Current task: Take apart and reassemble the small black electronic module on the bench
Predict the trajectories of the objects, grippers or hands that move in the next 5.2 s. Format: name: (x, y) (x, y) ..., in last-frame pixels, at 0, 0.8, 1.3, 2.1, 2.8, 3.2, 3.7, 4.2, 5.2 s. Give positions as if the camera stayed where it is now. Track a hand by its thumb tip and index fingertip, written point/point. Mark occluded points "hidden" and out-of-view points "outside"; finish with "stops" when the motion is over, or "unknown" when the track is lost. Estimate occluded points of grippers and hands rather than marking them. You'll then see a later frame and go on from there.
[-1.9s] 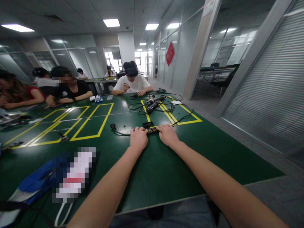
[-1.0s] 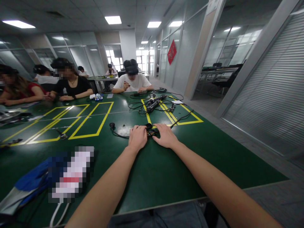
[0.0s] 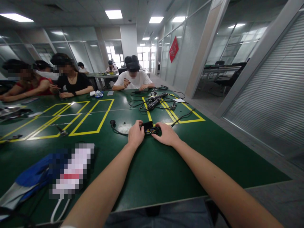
black module cover with white label: (148, 125) (151, 128) (153, 130) (154, 129) (154, 130) (154, 130) (152, 127) stops
left hand: (142, 127)/(143, 123) (147, 131)/(152, 126) (149, 133)/(155, 129) (150, 134)/(153, 128) (150, 134)/(154, 129) (150, 136)/(153, 129) (149, 131)/(142, 130) (145, 128)/(142, 128) (143, 128)/(142, 129)
right hand: (152, 135)/(153, 126) (151, 135)/(152, 126) (151, 135)/(152, 126) (152, 133)/(151, 128) (152, 135)/(151, 128) (156, 135)/(153, 126) (160, 129)/(157, 128) (159, 127)/(157, 127) (156, 130)/(155, 129)

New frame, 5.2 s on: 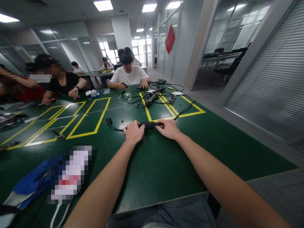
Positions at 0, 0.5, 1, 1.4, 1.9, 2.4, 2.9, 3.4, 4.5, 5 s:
black module cover with white label: (149, 124) (149, 124) (149, 121) (148, 120) (145, 118) stops
left hand: (142, 125)/(141, 126) (143, 126)/(141, 126) (145, 124)/(141, 127) (145, 123)/(141, 128) (142, 123)/(142, 119) (145, 123)/(144, 123) (144, 123)/(145, 121) (143, 126)/(144, 126) stops

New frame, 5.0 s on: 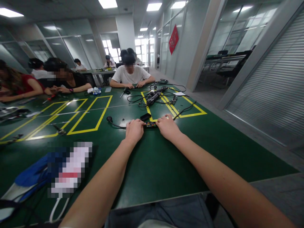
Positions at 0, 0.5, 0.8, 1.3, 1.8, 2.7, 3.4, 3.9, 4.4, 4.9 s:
black module cover with white label: (145, 117) (145, 117) (146, 117) (144, 120) (144, 120) (148, 120) (152, 122) stops
left hand: (142, 125)/(146, 126) (139, 127)/(144, 124) (142, 128)/(144, 119) (139, 123)/(141, 120) (145, 124)/(144, 122) (145, 125)/(149, 124) (145, 124)/(148, 121) (146, 126)/(150, 124) (147, 128)/(151, 125) (148, 130)/(150, 124)
right hand: (159, 124)/(157, 126) (156, 128)/(154, 121) (155, 129)/(153, 121) (155, 129)/(154, 120) (154, 129)/(153, 120) (152, 129)/(153, 115) (158, 128)/(154, 116) (161, 127)/(155, 118) (160, 128)/(152, 123) (160, 129)/(153, 123)

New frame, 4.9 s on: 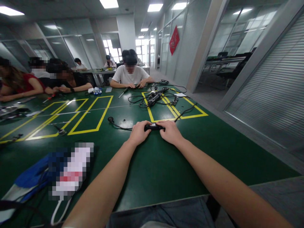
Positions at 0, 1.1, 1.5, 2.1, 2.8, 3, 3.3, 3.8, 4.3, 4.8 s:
right hand: (161, 130)/(154, 124) (157, 129)/(154, 123) (157, 128)/(154, 123) (156, 129)/(154, 124) stops

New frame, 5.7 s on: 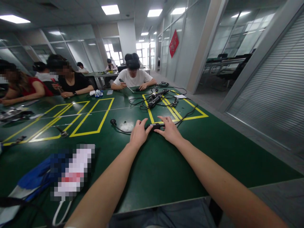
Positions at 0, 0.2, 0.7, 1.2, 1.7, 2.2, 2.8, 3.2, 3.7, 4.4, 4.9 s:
black module cover with white label: (156, 125) (156, 126) (155, 126) (151, 125) (146, 123) (145, 122) (145, 122) (145, 122) (145, 122) (144, 123) (144, 125)
left hand: (151, 126)/(148, 119) (151, 126)/(148, 122) (152, 126)/(149, 127) (146, 122)/(142, 118) (146, 126)/(148, 126) (146, 128)/(149, 129) (146, 127)/(148, 127) (146, 129)/(149, 129) (143, 130)/(149, 128) (141, 126)/(144, 122) (141, 127)/(144, 122)
right hand: (155, 130)/(156, 117) (154, 130)/(155, 117) (154, 132)/(155, 119) (158, 131)/(156, 117) (161, 125)/(158, 123) (161, 128)/(158, 127) (161, 127)/(158, 128) (161, 128)/(157, 129) (161, 130)/(156, 130) (162, 131)/(157, 127) (160, 133)/(155, 128)

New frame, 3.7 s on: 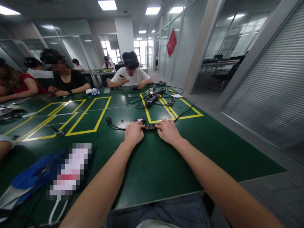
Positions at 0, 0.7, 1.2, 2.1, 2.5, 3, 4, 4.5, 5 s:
black module cover with white label: (141, 120) (141, 122) (141, 123) (150, 125) stops
left hand: (140, 129)/(146, 127) (138, 125)/(141, 121) (138, 126)/(141, 121) (147, 128)/(150, 122) (148, 129)/(152, 126) (147, 130)/(151, 127) (148, 130)/(144, 122) (147, 126)/(145, 122) (146, 127)/(144, 121)
right hand: (157, 128)/(153, 129) (158, 129)/(154, 126) (157, 131)/(152, 126) (158, 132)/(154, 116) (157, 132)/(152, 122) (157, 133)/(151, 124) (152, 130)/(156, 128) stops

